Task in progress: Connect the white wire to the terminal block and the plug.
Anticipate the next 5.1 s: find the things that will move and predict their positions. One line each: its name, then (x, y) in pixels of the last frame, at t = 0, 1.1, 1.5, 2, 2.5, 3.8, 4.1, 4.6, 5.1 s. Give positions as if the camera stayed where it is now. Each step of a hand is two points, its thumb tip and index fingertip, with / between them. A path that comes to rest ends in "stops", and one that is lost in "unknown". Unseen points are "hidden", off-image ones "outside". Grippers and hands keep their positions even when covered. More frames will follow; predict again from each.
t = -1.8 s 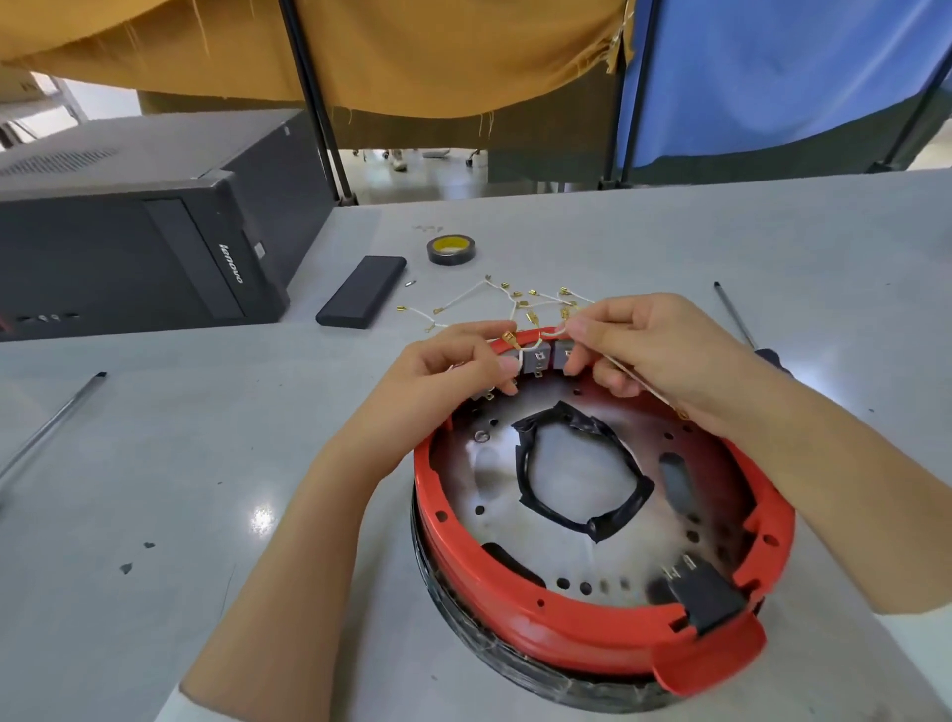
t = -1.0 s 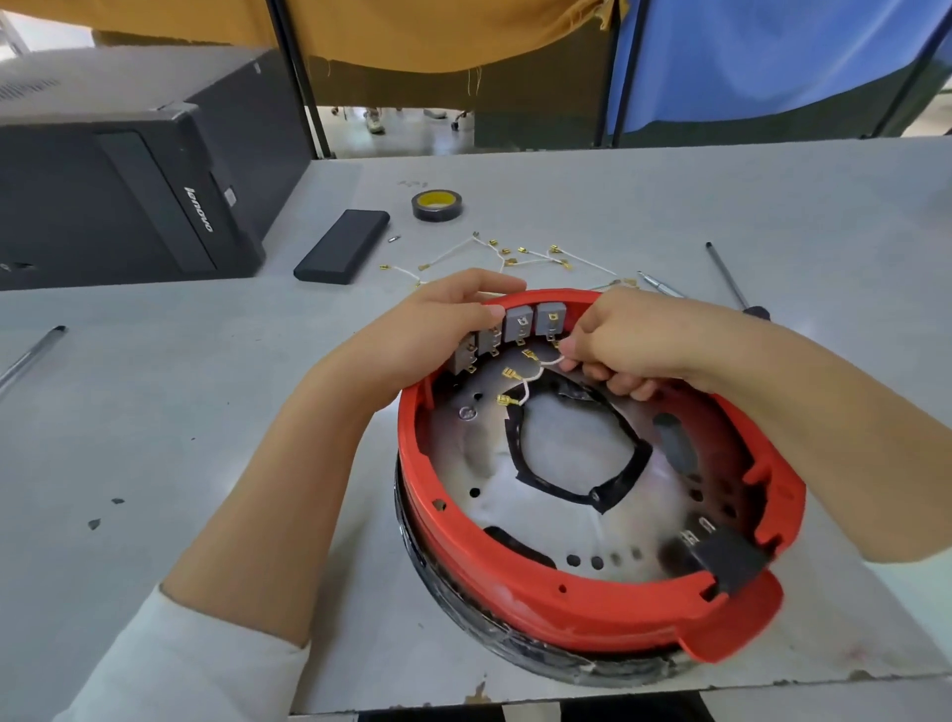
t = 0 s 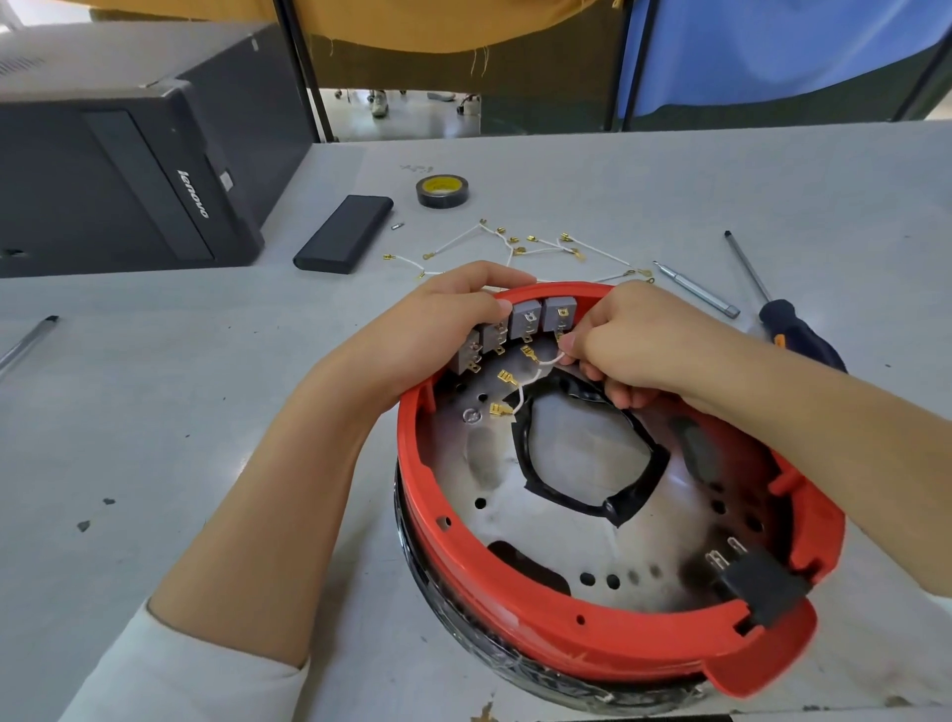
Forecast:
white wire with four spade connectors and a ring terminal: (555, 360) (529, 383) (531, 386) (530, 375) (538, 373) (506, 388) (509, 394) (503, 394) (508, 388)
right hand: (563, 345)/(569, 375) (518, 349)/(551, 368) (538, 349)/(558, 370) (529, 342)/(551, 361) (551, 356)/(541, 365) (488, 357)/(513, 366) (501, 366)/(534, 381) (513, 363)/(531, 377) (507, 352)/(523, 372)

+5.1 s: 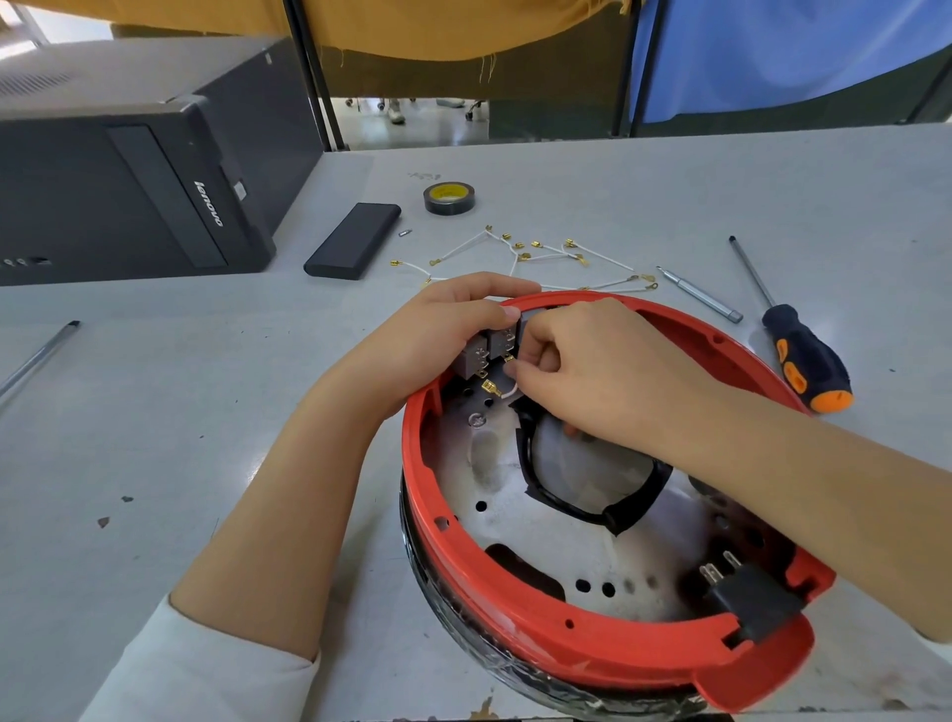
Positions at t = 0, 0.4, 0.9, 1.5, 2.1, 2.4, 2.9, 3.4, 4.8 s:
white wire with four spade connectors and a ring terminal: (510, 392) (514, 385) (513, 382) (509, 382) (488, 380) (489, 380) (488, 378) (486, 375) (574, 344)
left hand: (508, 321)/(538, 298) (509, 319)/(544, 297) (511, 319)/(543, 298) (511, 319)/(542, 296) (508, 321)/(538, 297) (508, 321)/(538, 299) (510, 319)/(539, 296) (510, 313)/(532, 255) (509, 317)/(540, 299)
right hand: (509, 357)/(525, 376) (526, 365)/(514, 370) (522, 355)/(504, 358) (520, 355)/(509, 365) (479, 382)/(510, 390) (483, 381)/(511, 393) (483, 385)/(501, 390) (486, 380)/(501, 391) (605, 292)/(579, 299)

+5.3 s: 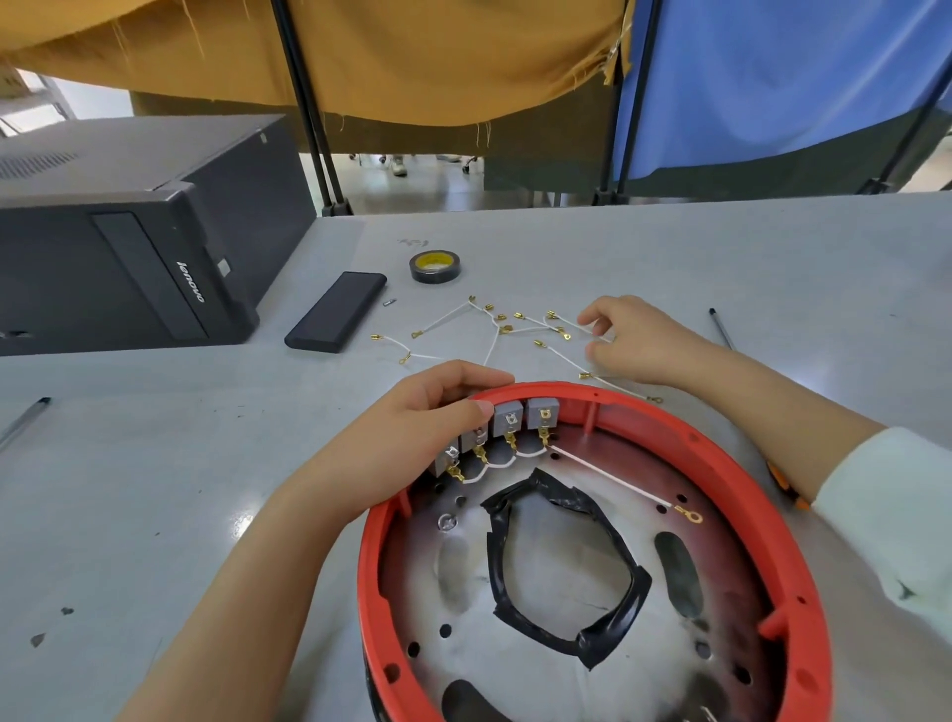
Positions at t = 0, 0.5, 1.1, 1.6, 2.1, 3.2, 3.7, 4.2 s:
white wire with two spade connectors and a ring terminal: hidden (581, 367) (581, 367) (588, 371) (587, 375) (570, 392) (549, 470) (548, 477)
round red and metal cooker base: (583, 584) (584, 581) (583, 582) (585, 582) (585, 581) (558, 557) (562, 579) (562, 580)
left hand: (484, 410)/(516, 390) (484, 410)/(514, 390) (484, 409)/(514, 391) (484, 409)/(514, 391) (484, 409)/(513, 391) (453, 408)/(482, 388) (475, 395)/(491, 388) (477, 392)/(491, 391)
right hand: (592, 345)/(577, 321) (576, 340)/(562, 329) (578, 360)/(550, 350) (563, 354)/(559, 346) (556, 364)/(567, 360) (515, 396)/(510, 395) (520, 440)/(534, 416) (510, 448)/(515, 445)

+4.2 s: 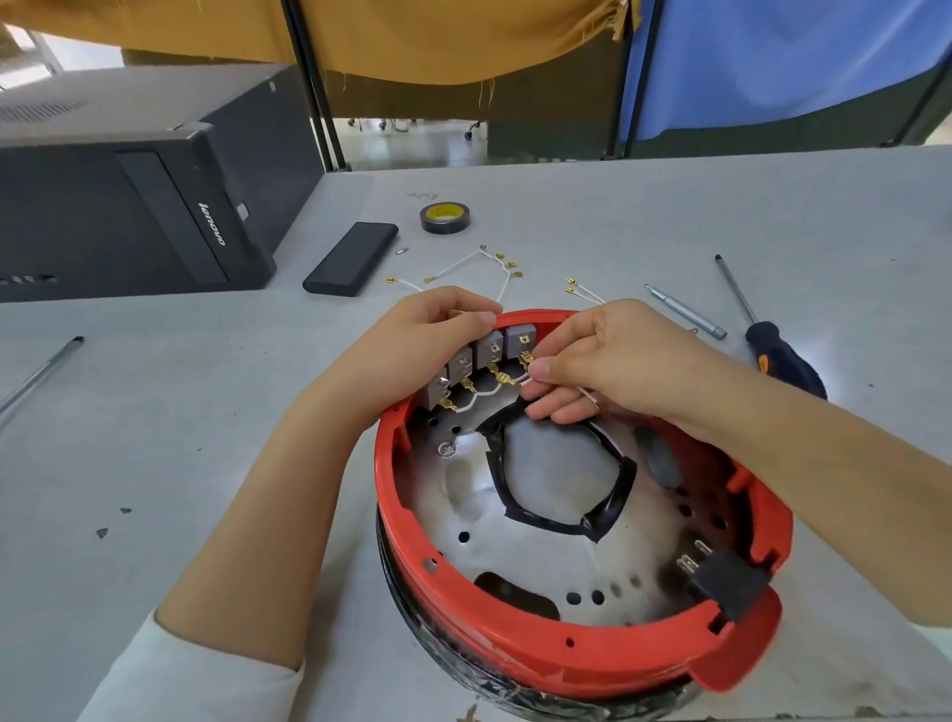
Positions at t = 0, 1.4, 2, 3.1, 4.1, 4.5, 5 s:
white wire with two spade connectors and a ring terminal: (562, 381) (546, 369) (537, 367) (522, 372) (511, 369) (508, 368) (577, 384)
round red and metal cooker base: (571, 485) (591, 484) (589, 487) (590, 487) (589, 487) (589, 487) (607, 492)
left hand: (493, 318)/(506, 317) (503, 310)/(516, 319) (504, 314)/(515, 322) (504, 315)/(515, 322) (499, 305)/(491, 305) (499, 305)/(494, 311) (521, 318)/(523, 348)
right hand: (524, 368)/(529, 366) (525, 351)/(528, 376) (490, 373)/(515, 372) (507, 373)/(541, 383) (512, 366)/(539, 384) (509, 360)/(536, 378) (584, 285)/(589, 302)

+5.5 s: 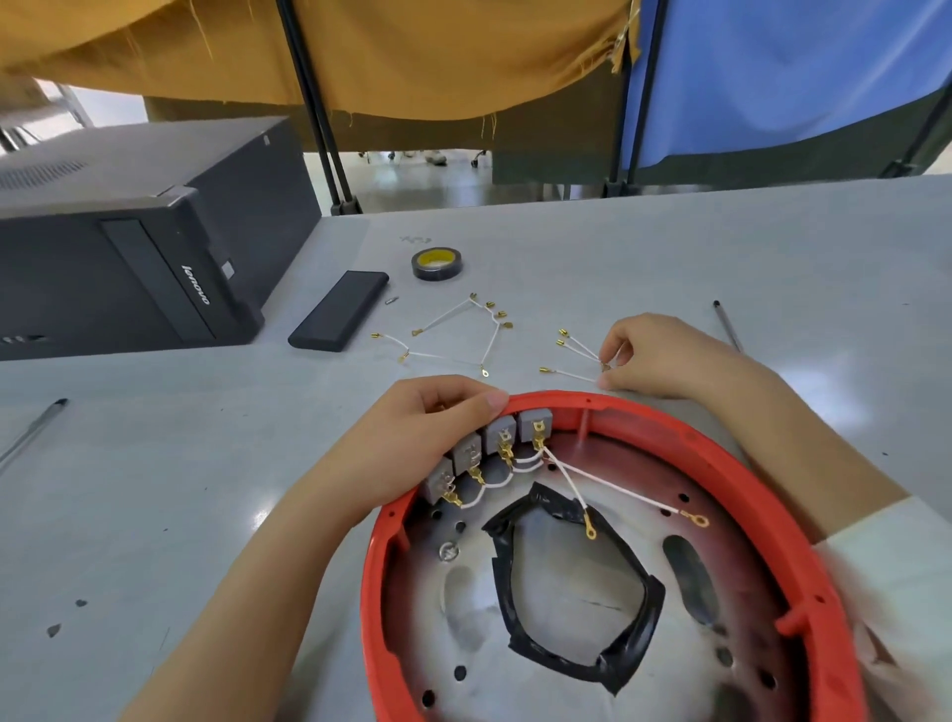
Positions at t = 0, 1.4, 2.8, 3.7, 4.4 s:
white wire with brass terminals: (597, 357) (608, 367) (596, 370) (584, 387) (584, 387)
right hand: (600, 382)/(603, 367) (593, 348)/(569, 349) (577, 355)/(570, 338) (588, 361)/(582, 369) (597, 374)/(591, 382)

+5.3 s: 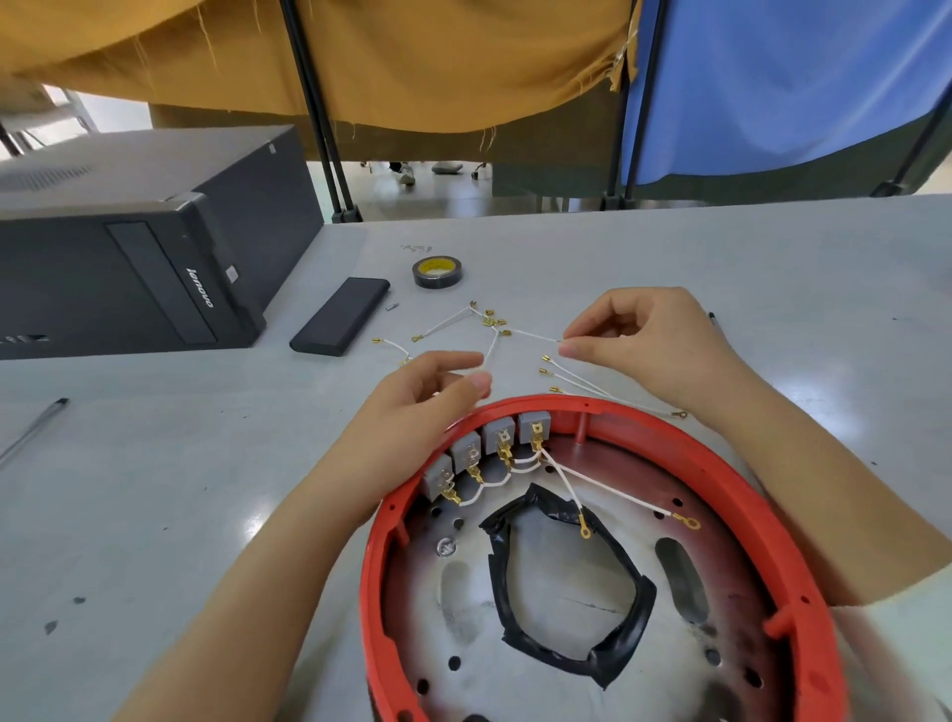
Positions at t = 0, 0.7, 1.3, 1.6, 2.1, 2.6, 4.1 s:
short white wire with brass terminals: (550, 339) (512, 402) (491, 401) (505, 413) (524, 489) (506, 484) (477, 474)
round red and metal cooker base: (588, 598) (579, 609) stops
left hand: (484, 373)/(493, 363) (471, 355)/(486, 366) (461, 355)/(473, 370) (456, 333)/(492, 373) (477, 388)/(503, 383) (478, 389)/(501, 383) (479, 394)/(513, 374)
right hand: (555, 349)/(566, 341) (503, 398)/(504, 407) (471, 411)/(475, 412) (476, 394)/(485, 408) (492, 471)/(490, 490) (481, 465)/(480, 486) (471, 452)/(489, 479)

